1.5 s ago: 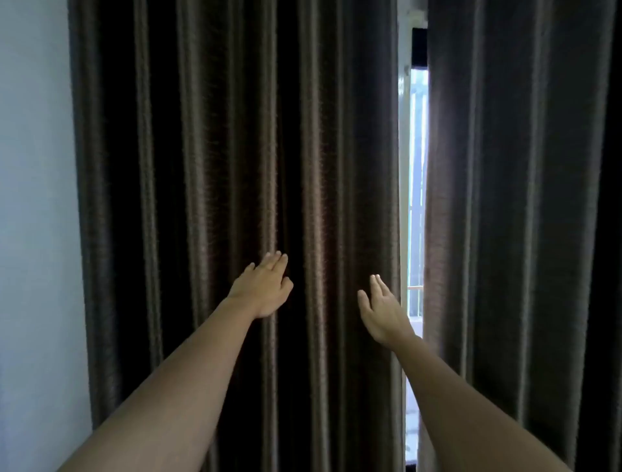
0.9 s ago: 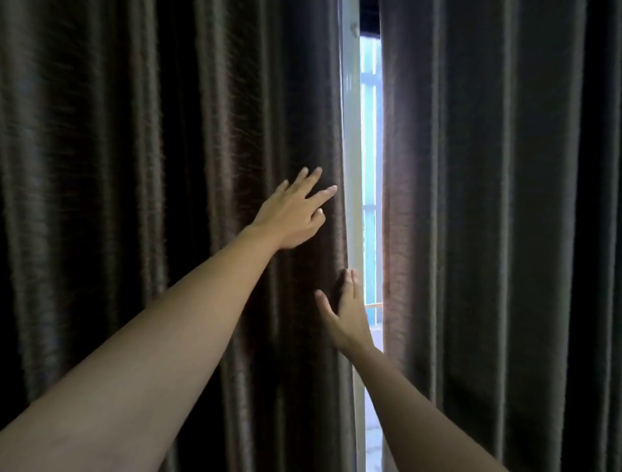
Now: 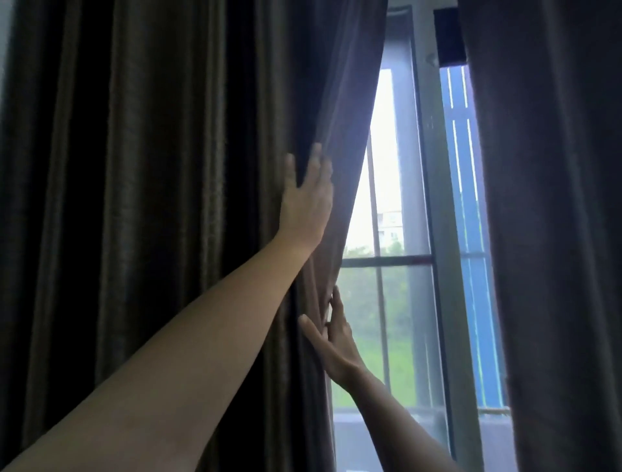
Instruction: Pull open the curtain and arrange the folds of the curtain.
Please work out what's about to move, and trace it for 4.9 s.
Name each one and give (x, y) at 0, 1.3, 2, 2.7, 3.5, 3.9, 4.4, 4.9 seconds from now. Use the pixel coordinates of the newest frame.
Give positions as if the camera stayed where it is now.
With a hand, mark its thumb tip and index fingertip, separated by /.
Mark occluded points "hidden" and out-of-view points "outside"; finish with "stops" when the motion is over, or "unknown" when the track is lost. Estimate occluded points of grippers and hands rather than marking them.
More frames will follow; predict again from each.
dark brown curtain panel: (194, 224) (63, 144) outside outside outside (35, 201) hidden hidden
dark brown curtain panel: (554, 234) (554, 234) (554, 234) (554, 234) (554, 234) (554, 234) (554, 234) outside
left hand: (318, 207)/(329, 181) (88, 190)/(95, 159) (19, 181)/(30, 153) outside (90, 166)/(74, 120) (251, 153)/(232, 105) (488, 166)/(457, 124) (597, 175)/(527, 138)
right hand: (299, 314)/(330, 280) outside/(75, 245) outside/(1, 254) outside/(1, 246) (52, 265)/(118, 247) (246, 266)/(292, 235) (508, 311)/(580, 261) (552, 309)/outside

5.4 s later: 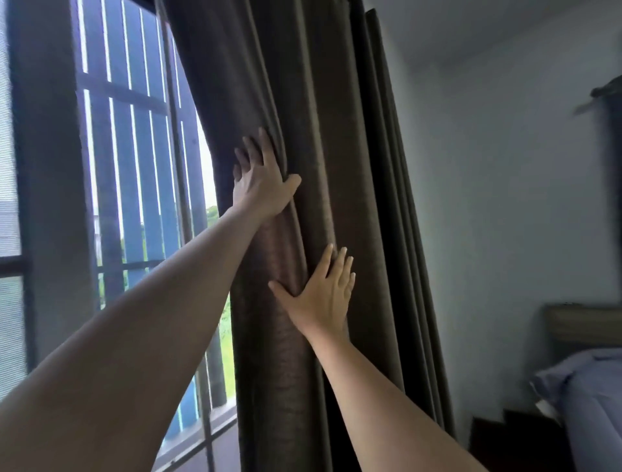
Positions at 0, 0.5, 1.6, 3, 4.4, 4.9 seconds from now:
dark brown curtain panel: (326, 234) (375, 217) (403, 224) (449, 249) (424, 321) (447, 328)
left hand: (292, 172)/(260, 128) (341, 183)/(333, 149) (380, 189)/(377, 161) (393, 256)/(383, 237) (404, 341)/(394, 331) (407, 347)/(394, 330)
right hand: (275, 274)/(338, 237) (344, 251)/(389, 225) (388, 241)/(425, 223) (418, 288)/(424, 268) (407, 416)/(386, 380) (418, 360)/(418, 338)

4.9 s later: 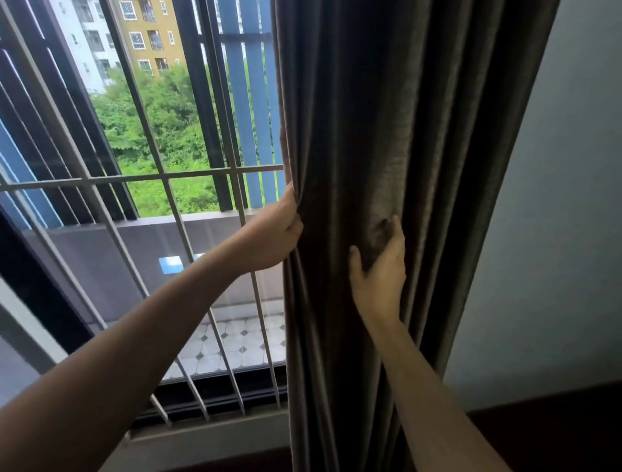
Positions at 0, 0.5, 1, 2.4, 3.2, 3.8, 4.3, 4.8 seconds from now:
dark brown curtain panel: (384, 219) (389, 229) (392, 232) (390, 222) (374, 214) (384, 218) (387, 223) (377, 213)
left hand: (295, 214)/(307, 180) (311, 212)/(317, 172) (337, 215)/(343, 171) (329, 214)/(335, 168) (315, 220)/(324, 176) (341, 219)/(336, 166) (343, 216)/(333, 168) (343, 223)/(340, 170)
right hand: (354, 248)/(393, 218) (357, 266)/(358, 238) (332, 294)/(325, 262) (333, 298)/(335, 264) (398, 209)/(442, 182) (325, 320)/(330, 275) (324, 317)/(335, 264) (416, 220)/(432, 181)

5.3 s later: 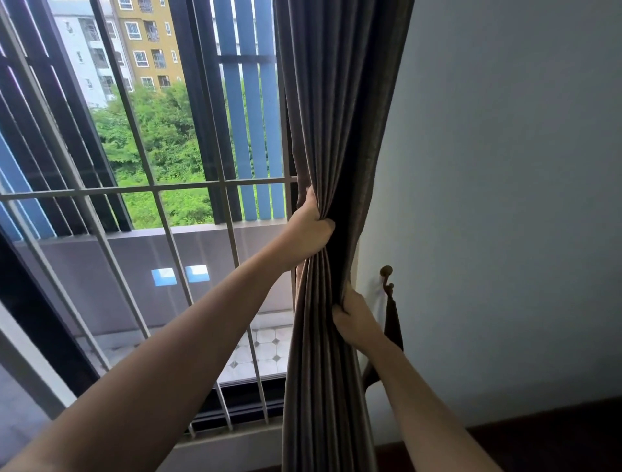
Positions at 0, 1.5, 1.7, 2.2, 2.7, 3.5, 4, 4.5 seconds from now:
dark brown curtain panel: (335, 214) (317, 207) (318, 208) (331, 213) (336, 209) (340, 224) (332, 222) (336, 218)
left hand: (328, 230)/(328, 185) (299, 239)/(302, 229) (296, 240)/(304, 233) (317, 234)/(331, 207) (319, 227)/(318, 180) (358, 246)/(320, 218) (347, 237)/(311, 217) (348, 227)/(325, 221)
right hand: (336, 306)/(324, 281) (316, 241)/(307, 233) (316, 243)/(306, 237) (316, 238)/(317, 229) (308, 290)/(313, 275) (304, 301)/(319, 276) (305, 315)/(316, 288) (314, 312)/(327, 284)

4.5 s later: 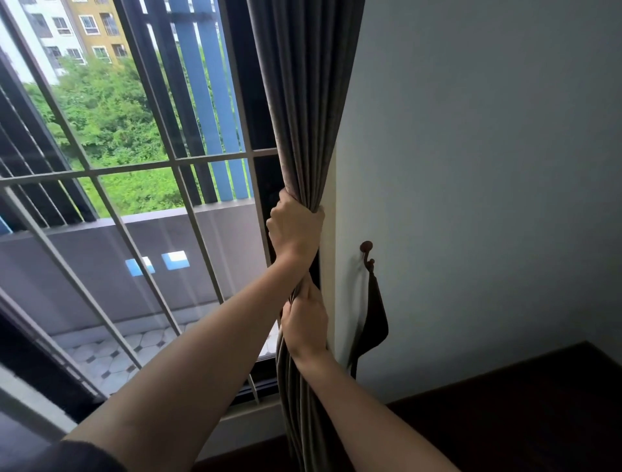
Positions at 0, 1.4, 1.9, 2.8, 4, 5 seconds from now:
brown fabric curtain tieback: (373, 326) (367, 331) (365, 340) (290, 287) (262, 288) (275, 274)
left hand: (321, 203)/(295, 198) (304, 207)/(297, 198) (307, 204)/(301, 196) (315, 204)/(303, 192) (323, 207)/(304, 199) (277, 264)/(278, 261)
right hand: (291, 296)/(304, 266) (361, 297)/(381, 286) (356, 318)/(359, 311) (278, 288)/(284, 295) (283, 253)/(317, 242) (295, 253)/(308, 260)

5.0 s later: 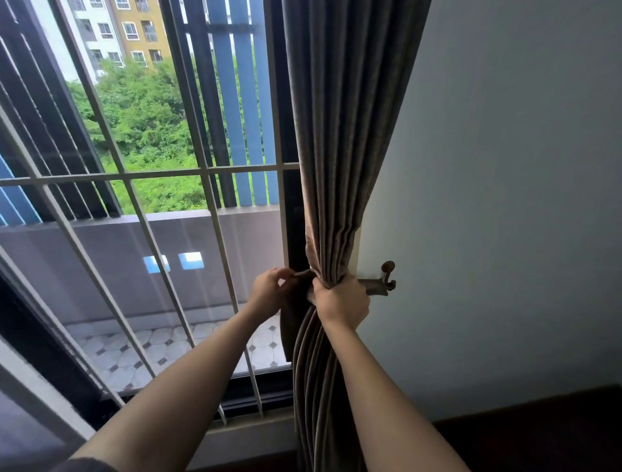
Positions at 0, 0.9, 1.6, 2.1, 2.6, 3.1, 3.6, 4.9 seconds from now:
dark brown curtain panel: (334, 219) (327, 224) (332, 213) (343, 213) (341, 220) (342, 220) (336, 228) (316, 229)
brown fabric curtain tieback: (296, 292) (317, 295) (332, 289) (340, 286) (341, 287) (343, 288) (340, 295) (314, 300)
left hand: (296, 278)/(297, 275) (318, 314)/(330, 281) (346, 309)/(349, 295) (357, 307)/(355, 299) (354, 304)/(350, 294) (353, 305)/(350, 296) (344, 311)/(338, 295) (288, 308)/(280, 310)
right hand: (316, 270)/(329, 278) (298, 266)/(313, 254) (320, 232)/(309, 247) (346, 226)/(327, 225) (388, 249)/(377, 261) (358, 309)/(352, 307) (358, 296)/(350, 291) (314, 326)/(326, 294)

